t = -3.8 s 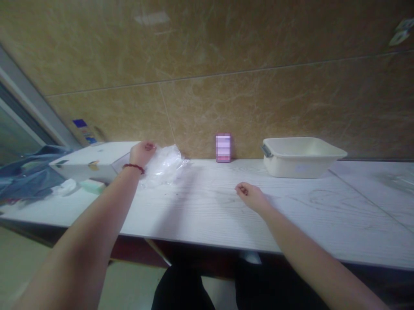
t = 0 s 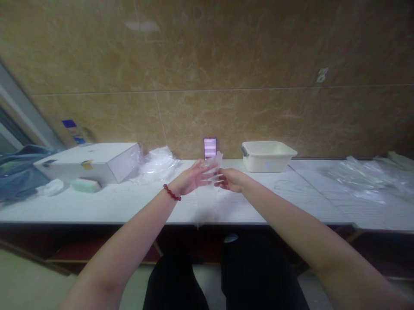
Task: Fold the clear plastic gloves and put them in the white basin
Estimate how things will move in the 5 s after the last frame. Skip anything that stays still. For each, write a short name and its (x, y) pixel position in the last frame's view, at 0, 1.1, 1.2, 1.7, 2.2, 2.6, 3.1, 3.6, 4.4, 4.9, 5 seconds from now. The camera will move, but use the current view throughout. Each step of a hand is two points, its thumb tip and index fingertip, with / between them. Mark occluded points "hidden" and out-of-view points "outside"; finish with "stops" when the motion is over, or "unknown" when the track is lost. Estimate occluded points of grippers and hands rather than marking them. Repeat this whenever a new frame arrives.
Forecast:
clear plastic glove: (208, 188) (206, 177) (209, 174) (208, 153) (211, 179) (211, 182) (209, 181) (209, 182) (210, 180) stops
left hand: (209, 167)/(208, 165) (196, 157)/(197, 159) (195, 158)/(195, 159) (197, 149)/(198, 148) (203, 193)/(204, 192) (210, 195)/(212, 191) (227, 211)/(223, 196) (227, 212)/(225, 198) (212, 189)/(216, 184) (208, 187)/(210, 176) (206, 185)/(208, 174)
right hand: (215, 171)/(213, 173) (211, 157)/(210, 158) (212, 155)/(211, 154) (220, 151)/(218, 151) (223, 193)/(219, 190) (222, 184)/(217, 181) (214, 185)/(209, 179) (218, 176)/(215, 169) (212, 197)/(213, 186) stops

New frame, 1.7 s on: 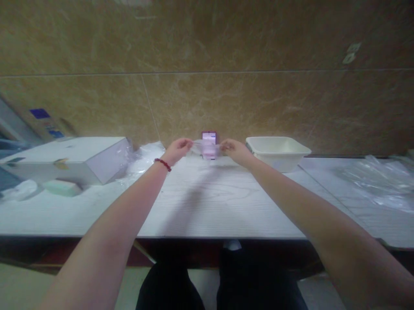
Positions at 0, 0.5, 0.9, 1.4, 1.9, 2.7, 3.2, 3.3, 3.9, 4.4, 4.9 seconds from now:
clear plastic glove: (207, 152) (209, 182) (209, 186) (207, 184) (208, 185) (209, 182) (210, 180) (210, 180) (212, 180) stops
left hand: (193, 146)/(194, 144) (200, 200)/(202, 197) (209, 204)/(211, 196) (228, 224)/(224, 203) (229, 225)/(227, 205) (211, 194)/(216, 188) (206, 190)/(209, 176) (203, 187)/(206, 174) (214, 177)/(216, 168) (216, 170)/(214, 163) (224, 194)/(224, 184)
right hand: (221, 149)/(219, 148) (224, 199)/(219, 194) (223, 190)/(217, 185) (213, 189)/(208, 180) (218, 176)/(215, 168) (211, 204)/(212, 189) (210, 204)/(212, 189) (210, 203)/(212, 189) (211, 203)/(213, 189) (215, 196)/(217, 183) (240, 181)/(244, 179)

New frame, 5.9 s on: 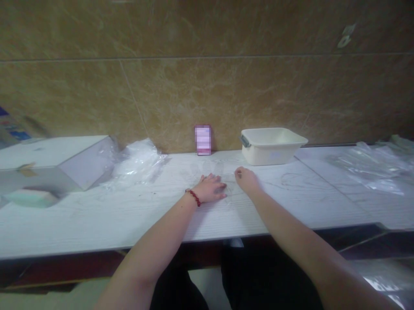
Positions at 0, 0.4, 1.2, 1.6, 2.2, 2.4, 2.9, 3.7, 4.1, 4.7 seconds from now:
clear plastic glove: (209, 180) (209, 180) (210, 179) (213, 182) (213, 182) (213, 183) (215, 184) (212, 185) (207, 183) (200, 183)
left hand: (226, 197)/(226, 186) (226, 197)/(226, 186) (219, 174)/(222, 177) (217, 182)/(218, 181) (215, 183)/(215, 177) (214, 183)/(214, 177) (214, 183)/(213, 176) (201, 180)/(200, 175) (178, 173)/(174, 174) (185, 169)/(186, 169)
right hand: (237, 173)/(236, 173) (233, 178)/(234, 169) (225, 182)/(224, 173) (229, 176)/(226, 174) (226, 187)/(223, 181) (227, 189)/(223, 180) (228, 190)/(223, 181) (230, 194)/(224, 181) (224, 176)/(221, 173) (189, 171)/(185, 162)

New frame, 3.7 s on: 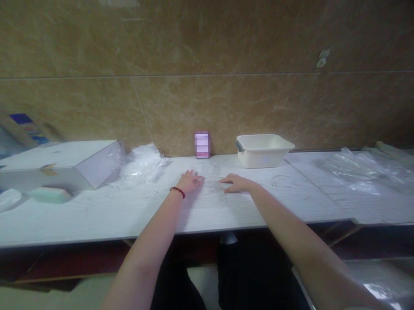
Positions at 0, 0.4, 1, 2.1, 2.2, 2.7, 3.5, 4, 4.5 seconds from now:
clear plastic glove: (209, 185) (205, 183) (198, 184) (200, 184) stops
left hand: (200, 181)/(199, 176) (179, 175)/(175, 175) (185, 171)/(186, 170) (187, 175)/(190, 174) (188, 175)/(190, 174) (189, 183)/(190, 177) (191, 179)/(193, 175) stops
right hand: (225, 193)/(220, 182) (220, 177)/(217, 175) (189, 173)/(185, 165) (202, 178)/(197, 179) (202, 177)/(196, 179) (203, 178)/(198, 178) (204, 177)/(200, 178) (209, 176)/(204, 178) (204, 179)/(204, 177)

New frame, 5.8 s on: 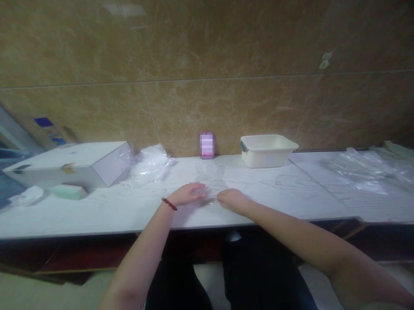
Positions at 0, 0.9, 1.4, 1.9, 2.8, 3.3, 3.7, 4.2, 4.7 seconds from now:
left hand: (204, 198)/(207, 187) (198, 203)/(202, 201) (199, 185)/(197, 187) (195, 179)/(194, 181) (198, 171)/(197, 172) (202, 175)/(201, 171) (201, 173)/(200, 169) (202, 186)/(201, 176) (203, 182)/(202, 181)
right hand: (219, 200)/(218, 201) (226, 204)/(218, 201) (222, 182)/(222, 184) (222, 182)/(221, 178) (224, 177)/(224, 172) (226, 179)/(221, 178) (227, 179)/(222, 179) stops

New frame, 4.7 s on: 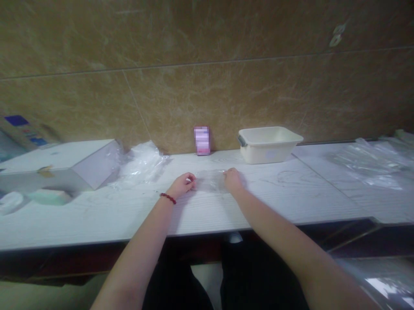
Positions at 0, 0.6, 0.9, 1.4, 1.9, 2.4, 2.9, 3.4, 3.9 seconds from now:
left hand: (197, 183)/(196, 181) (198, 185)/(196, 182) (199, 180)/(197, 179) (224, 200)/(222, 186) (225, 203)/(226, 189) (214, 176)/(215, 170) (212, 186)/(207, 173) (209, 184)/(203, 171) (219, 194)/(211, 180)

